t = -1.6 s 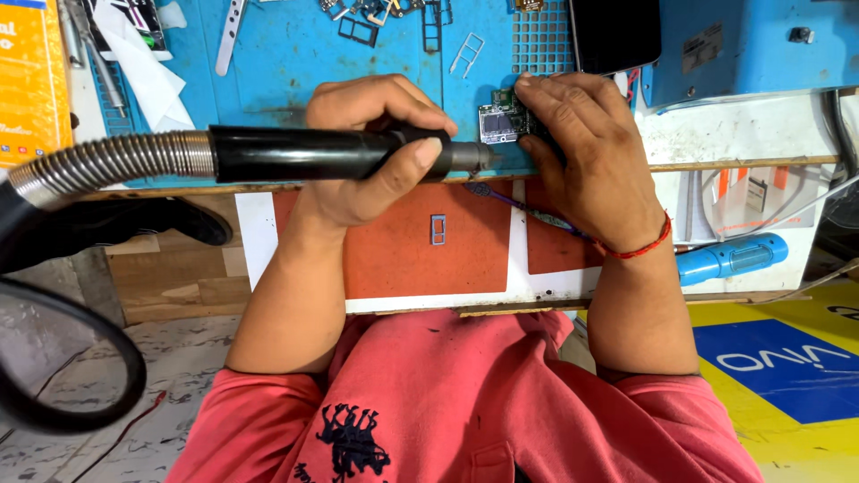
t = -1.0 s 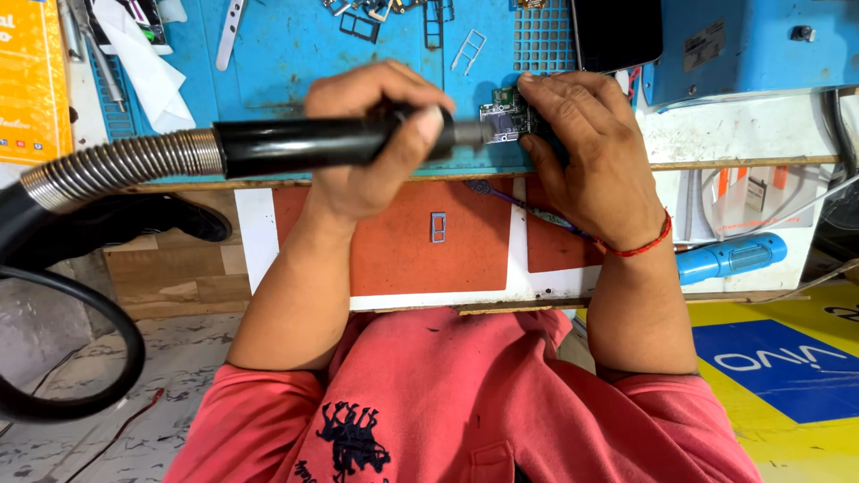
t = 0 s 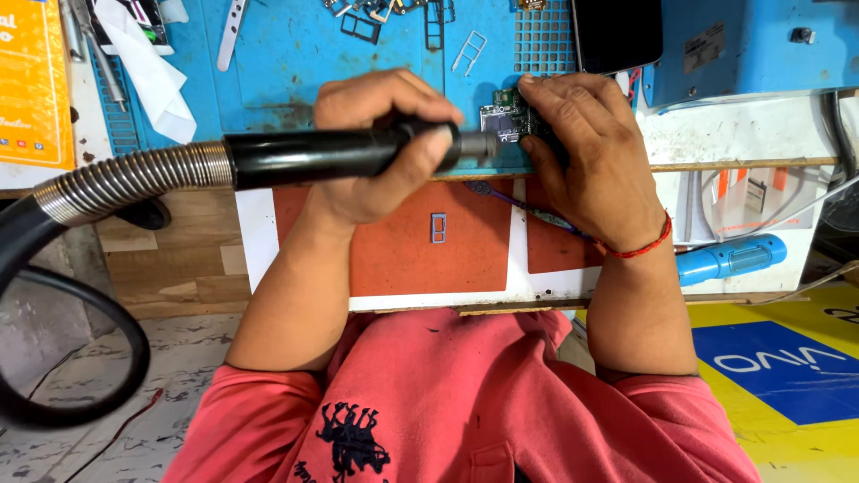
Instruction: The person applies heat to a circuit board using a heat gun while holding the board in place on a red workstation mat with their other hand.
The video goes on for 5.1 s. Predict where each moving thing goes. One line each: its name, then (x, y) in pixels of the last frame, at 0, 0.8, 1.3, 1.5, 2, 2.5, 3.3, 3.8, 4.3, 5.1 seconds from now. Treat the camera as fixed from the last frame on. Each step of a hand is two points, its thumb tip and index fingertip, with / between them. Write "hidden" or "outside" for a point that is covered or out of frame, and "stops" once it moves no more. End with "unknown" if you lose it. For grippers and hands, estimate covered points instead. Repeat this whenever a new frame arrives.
black heat gun with hose: (352, 153) (360, 150) (362, 153) (351, 144) (341, 131) (346, 132) (346, 135) (350, 141) (366, 155) (349, 152)
left hand: (442, 128)/(438, 108) (444, 128)/(436, 109) (446, 130)/(441, 106) (435, 124)/(431, 105) (417, 101)/(416, 90) (427, 106)/(422, 96) (430, 112)/(427, 97) (435, 115)/(429, 101) (449, 130)/(439, 112) (434, 128)/(431, 111)

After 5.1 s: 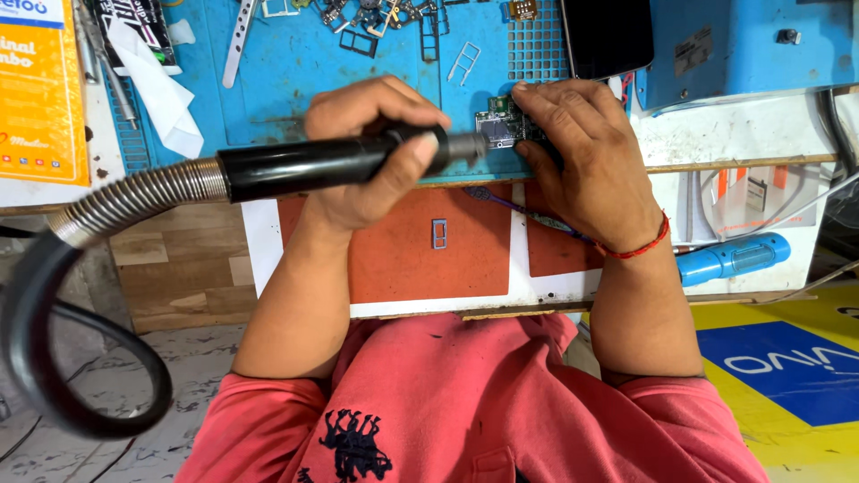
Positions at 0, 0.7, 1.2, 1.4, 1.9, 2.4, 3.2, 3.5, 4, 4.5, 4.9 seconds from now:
black heat gun with hose: (346, 161) (341, 140) (355, 150) (362, 165) (351, 151) (340, 145) (348, 147) (338, 142) (353, 146) (366, 163) (342, 133)
left hand: (427, 135)/(425, 120) (420, 113)/(418, 102) (431, 124)/(426, 114) (439, 143)/(432, 125) (432, 131)/(429, 113) (419, 122)/(414, 108) (424, 125)/(419, 115) (414, 119)/(414, 112) (431, 120)/(430, 115) (443, 139)/(438, 121) (406, 100)/(409, 91)

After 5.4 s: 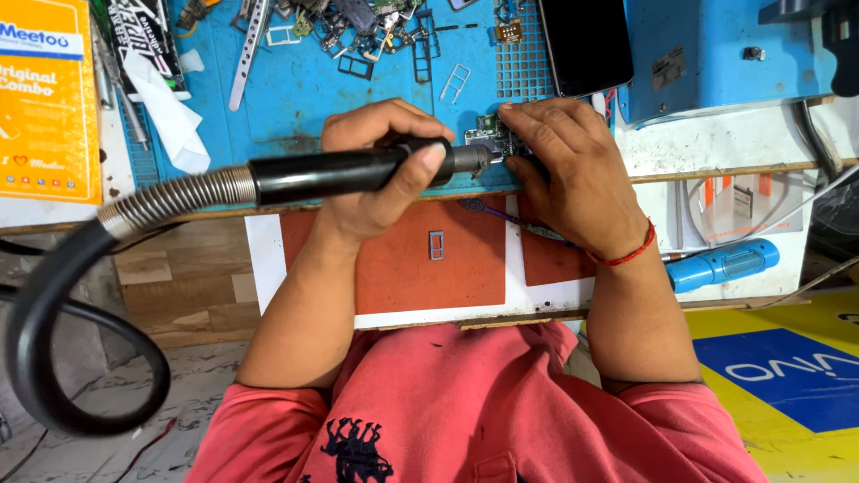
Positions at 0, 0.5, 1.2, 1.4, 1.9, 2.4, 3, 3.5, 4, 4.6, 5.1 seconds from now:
black heat gun with hose: (362, 170) (356, 173) (370, 180) (360, 169) (341, 166) (347, 168) (349, 170) (362, 179) (341, 176) (363, 170) (343, 164)
small green circuit board: (495, 140) (493, 144) (497, 142) (494, 143) (504, 139) (513, 138) (506, 150) (495, 159) stops
left hand: (430, 145)/(430, 131) (428, 151)/(426, 137) (438, 161)/(436, 140) (430, 146)/(426, 127) (405, 131)/(402, 122) (411, 136)/(410, 122) (412, 141)/(406, 122) (428, 156)/(426, 145) (414, 154)/(410, 141) (427, 149)/(426, 141) (413, 139)/(413, 134)
right hand: (514, 163)/(505, 110) (514, 167)/(502, 114) (512, 168)/(509, 106) (516, 167)/(509, 105) (511, 161)/(526, 86) (501, 175)/(540, 90) (500, 203)/(517, 121) (487, 204)/(508, 131) (488, 211)/(507, 130) (481, 206)/(508, 130) (481, 210)/(511, 135)

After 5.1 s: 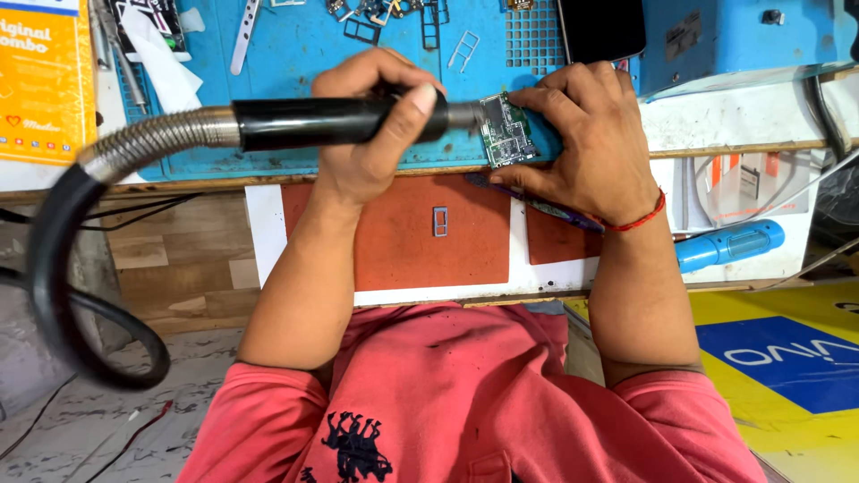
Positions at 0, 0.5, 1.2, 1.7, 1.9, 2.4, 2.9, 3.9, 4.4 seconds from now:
black heat gun with hose: (352, 121) (344, 108) (355, 128) (350, 117) (352, 121) (364, 135) (350, 124) (361, 125) (347, 118)
left hand: (425, 95)/(424, 93) (403, 70)/(407, 73) (420, 96)/(416, 88) (418, 85)/(416, 76) (424, 91)/(423, 83) (435, 107)/(431, 96) (426, 97)/(423, 84) (430, 98)/(425, 90) (408, 91)/(400, 61)
right hand: (489, 180)/(522, 101) (493, 174)/(519, 93) (487, 175)/(515, 92) (490, 177)/(516, 92) (485, 184)/(514, 92) (485, 175)/(512, 92) (483, 175)/(511, 93) stops

